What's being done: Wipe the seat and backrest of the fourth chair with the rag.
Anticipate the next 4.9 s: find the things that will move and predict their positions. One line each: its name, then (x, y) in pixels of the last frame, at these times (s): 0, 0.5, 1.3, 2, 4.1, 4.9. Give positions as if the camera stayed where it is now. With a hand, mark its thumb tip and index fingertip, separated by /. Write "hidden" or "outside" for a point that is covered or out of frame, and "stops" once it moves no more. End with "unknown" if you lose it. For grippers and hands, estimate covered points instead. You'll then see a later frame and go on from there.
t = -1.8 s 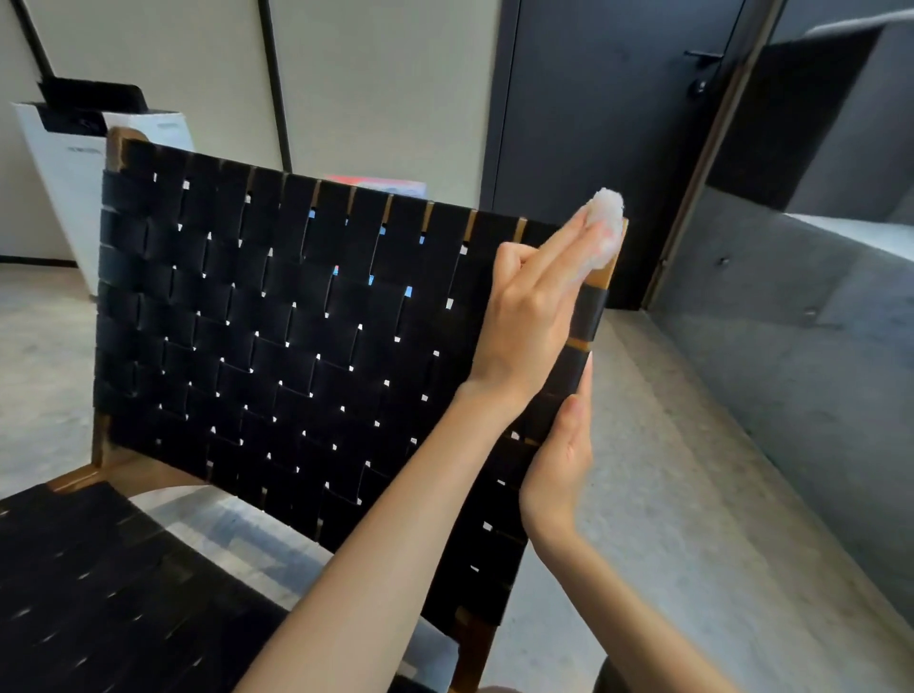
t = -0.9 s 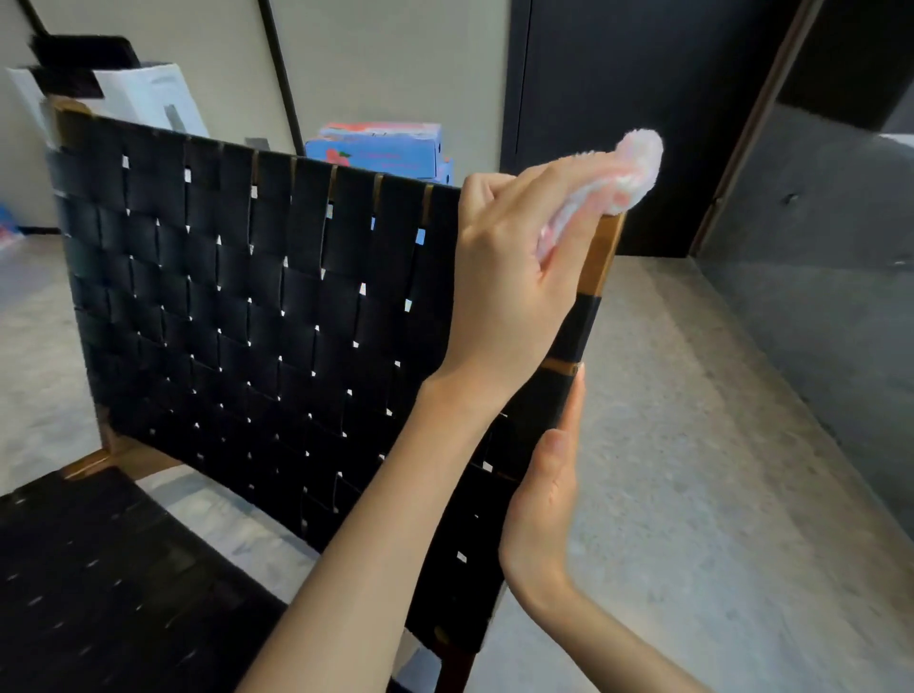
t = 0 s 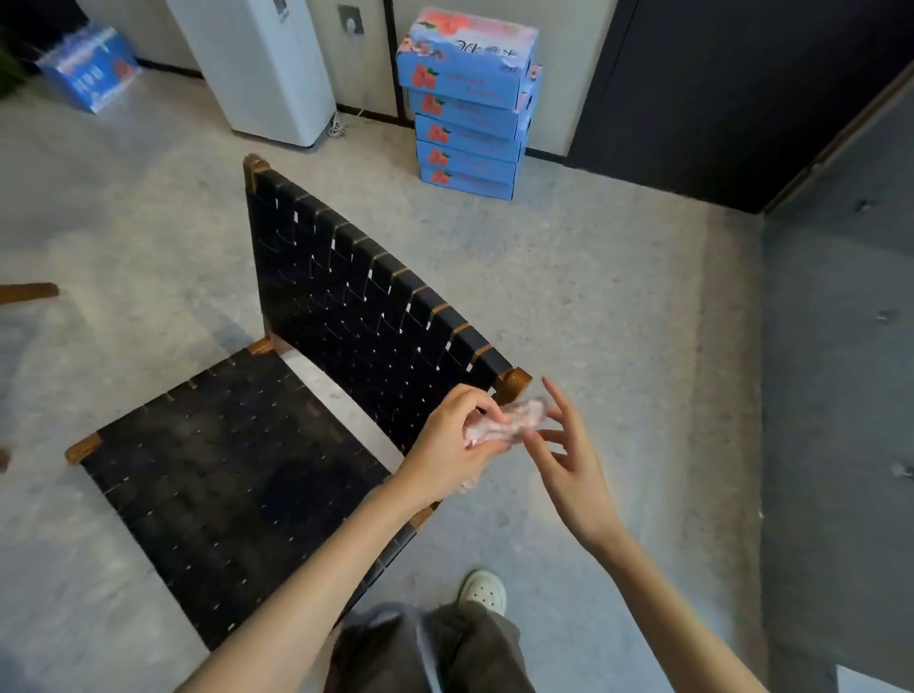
pink patterned rag: (508, 423) (509, 432) (549, 434) (600, 476) (447, 494) (458, 506)
left hand: (509, 444)/(501, 420) (514, 418)/(505, 367) (554, 403)/(545, 431) (578, 471)/(562, 472) (435, 494)/(435, 493) (445, 517)/(446, 519)
right hand: (525, 427)/(536, 384) (525, 410)/(551, 399) (566, 415)/(563, 403) (603, 426)/(595, 430) (447, 502)/(447, 472) (469, 495)/(455, 485)

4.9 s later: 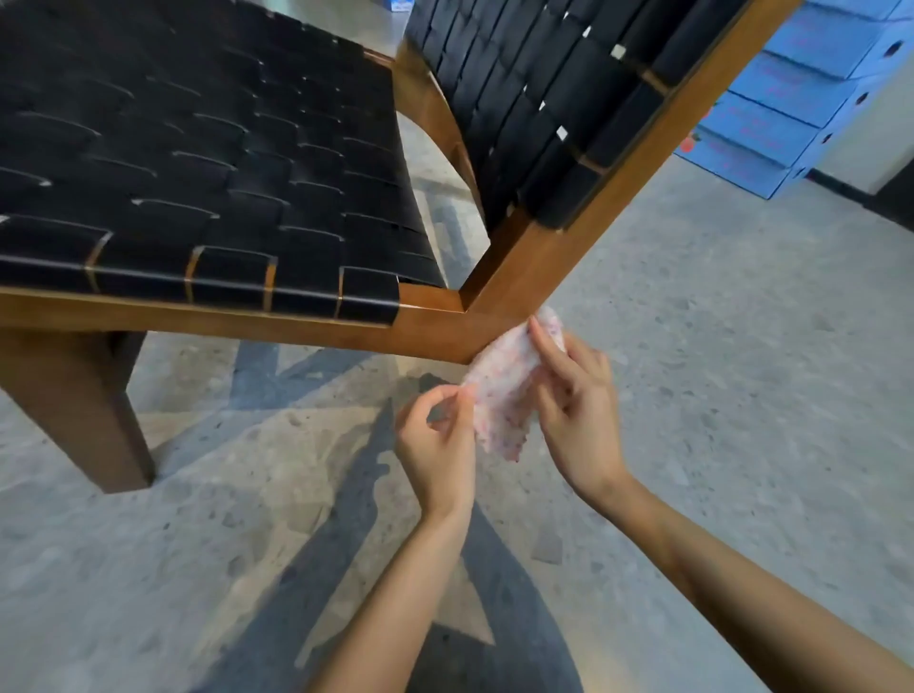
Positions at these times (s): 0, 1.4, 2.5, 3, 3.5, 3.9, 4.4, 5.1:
pink patterned rag: (508, 380) (576, 415) (442, 396) (422, 376) (398, 411) (422, 364) (415, 304) (387, 309)
left hand: (466, 384)/(465, 384) (583, 411)/(573, 409) (419, 377)/(402, 377) (357, 381)/(350, 400) (375, 362)/(370, 380) (351, 365)/(344, 378) (401, 333)/(381, 358) (349, 328)/(309, 350)
right hand: (545, 375)/(533, 324) (586, 409)/(580, 377) (475, 363)/(470, 333) (440, 321)/(426, 311) (391, 386)/(405, 341) (451, 306)/(429, 293) (435, 338)/(406, 266) (398, 326)/(358, 271)

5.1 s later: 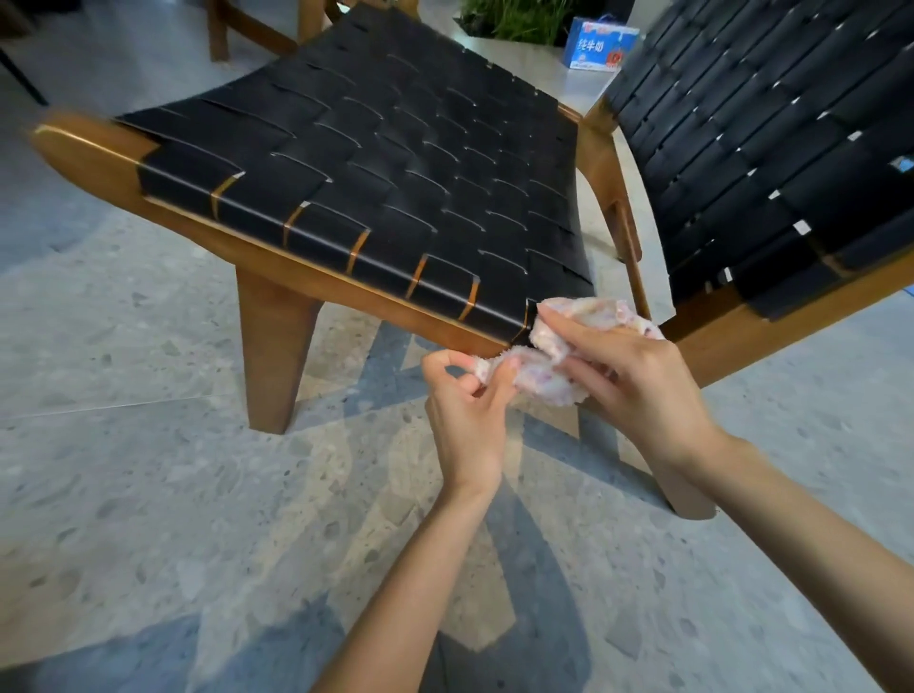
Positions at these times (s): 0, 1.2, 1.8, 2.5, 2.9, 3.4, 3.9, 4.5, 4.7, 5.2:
pink patterned rag: (560, 346) (170, 189) (135, 192) (273, 323) (268, 318) (283, 351) (276, 423) (278, 328) (273, 318) (389, 364)
left hand: (519, 353)/(476, 362) (84, 174)/(65, 191) (43, 185)/(22, 200) (214, 271)/(209, 282) (244, 290)/(238, 266) (256, 336)/(256, 315) (255, 420)/(255, 424) (266, 312)/(244, 283) (264, 304)/(234, 273) (361, 364)/(345, 337)
right hand: (564, 364)/(546, 306) (185, 182)/(122, 104) (128, 178)/(84, 123) (332, 320)/(348, 324) (298, 305)/(315, 301) (292, 343)/(284, 366) (275, 415)/(292, 394) (294, 321)/(281, 335) (316, 319)/(310, 360) (385, 367)/(385, 356)

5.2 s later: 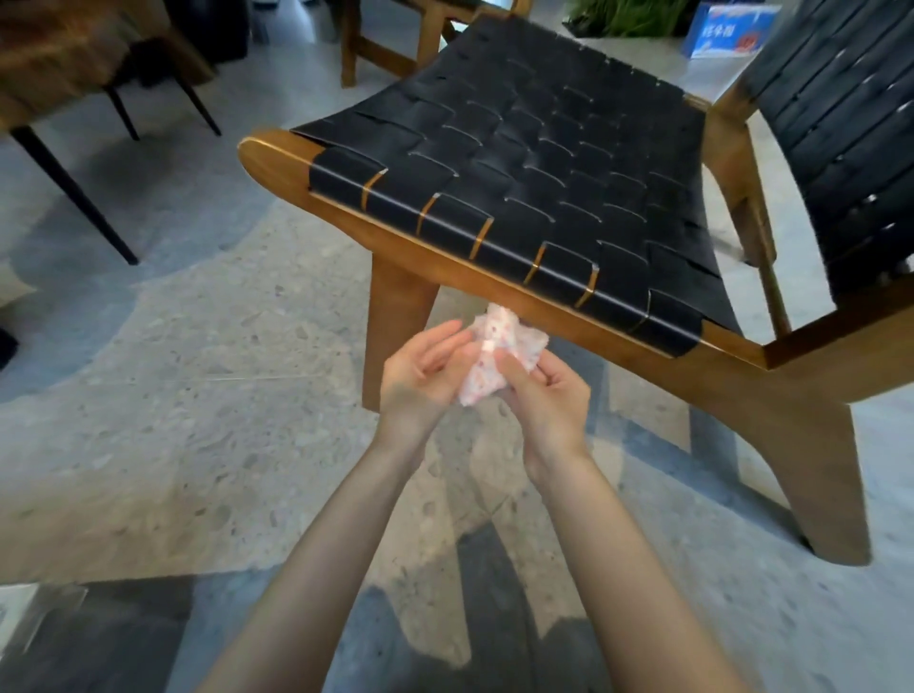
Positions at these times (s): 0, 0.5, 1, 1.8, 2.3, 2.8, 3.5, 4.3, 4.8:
pink patterned rag: (500, 350) (454, 316) (553, 357) (745, 462) (530, 347) (320, 301) (301, 236) (366, 280) outside
left hand: (475, 347)/(460, 323) (433, 321)/(449, 306) (528, 355)/(548, 339) (712, 445)/(736, 434) (496, 347)/(515, 321) (277, 309)/(296, 278) (261, 225)/(288, 202) (339, 292)/(345, 273) outside
right hand: (497, 353)/(496, 342) (462, 321)/(454, 301) (561, 371)/(552, 339) (753, 470)/(749, 443) (522, 365)/(535, 327) (320, 324)/(327, 290) (292, 257)/(308, 218) (383, 294)/(367, 270) outside

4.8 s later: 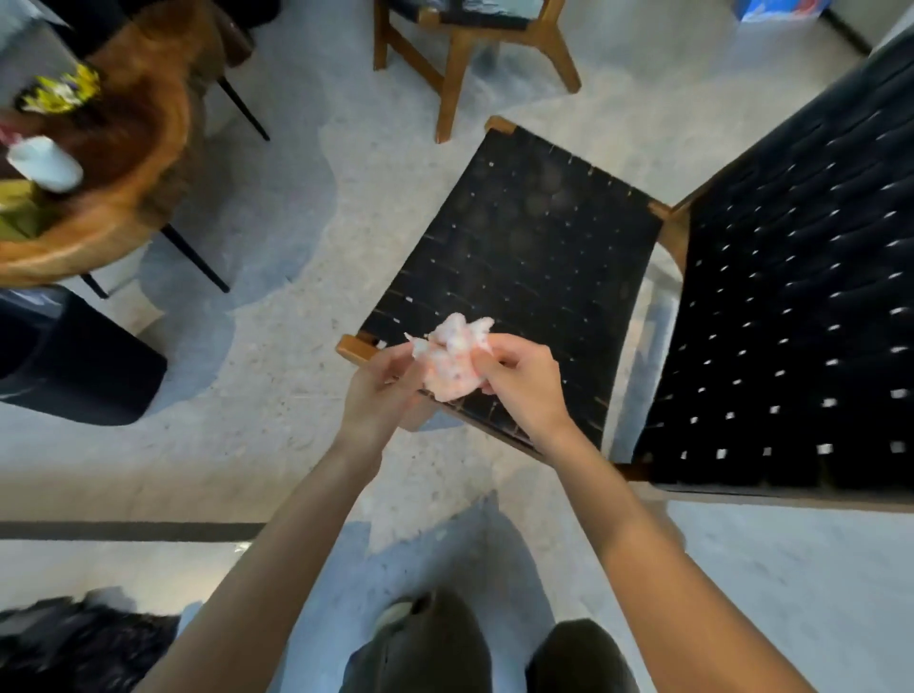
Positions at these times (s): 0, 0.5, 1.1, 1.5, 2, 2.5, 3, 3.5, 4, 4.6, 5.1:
pink patterned rag: (453, 357) hidden hidden hidden outside hidden outside outside outside outside outside
left hand: (426, 353)/(425, 348) outside unknown

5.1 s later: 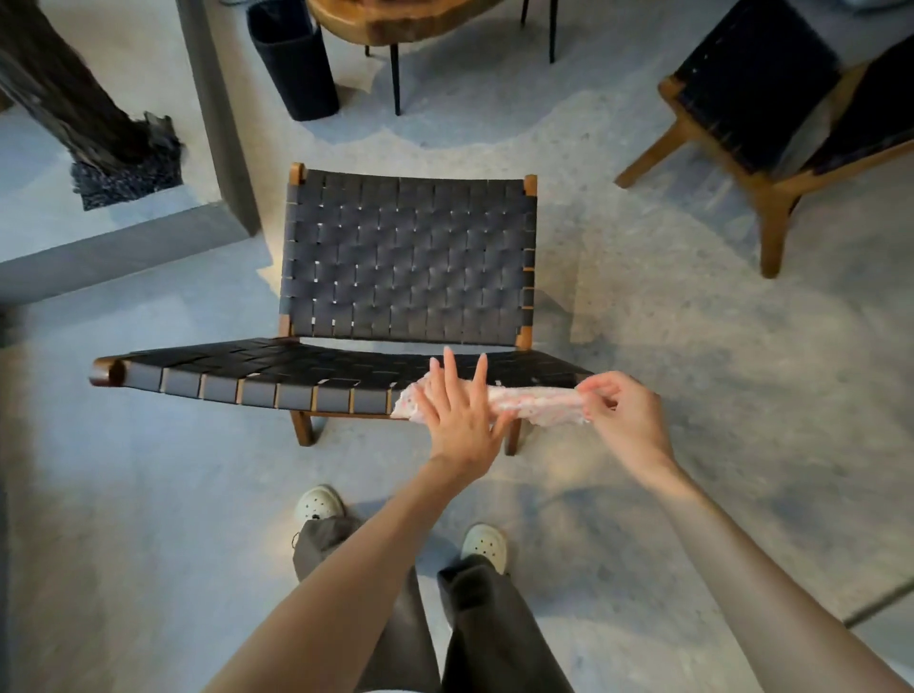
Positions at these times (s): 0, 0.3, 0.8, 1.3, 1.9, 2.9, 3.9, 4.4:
pink patterned rag: (507, 404) (570, 389) (553, 391) (563, 425) (550, 484) (550, 401) (573, 392) (574, 387)
left hand: (516, 401)/(479, 353) (583, 386)/(542, 348) (534, 397)/(528, 364) (510, 390)/(511, 385) (511, 481)/(505, 481) (523, 396)/(529, 389) (570, 404)/(573, 390) (561, 393)/(560, 380)
right hand: (586, 400)/(576, 390) (632, 369)/(624, 354) (582, 380)/(578, 382) (603, 437)/(609, 434) (576, 480)/(590, 465) (568, 389)/(567, 387) (592, 399)/(597, 370) (592, 399)/(583, 380)

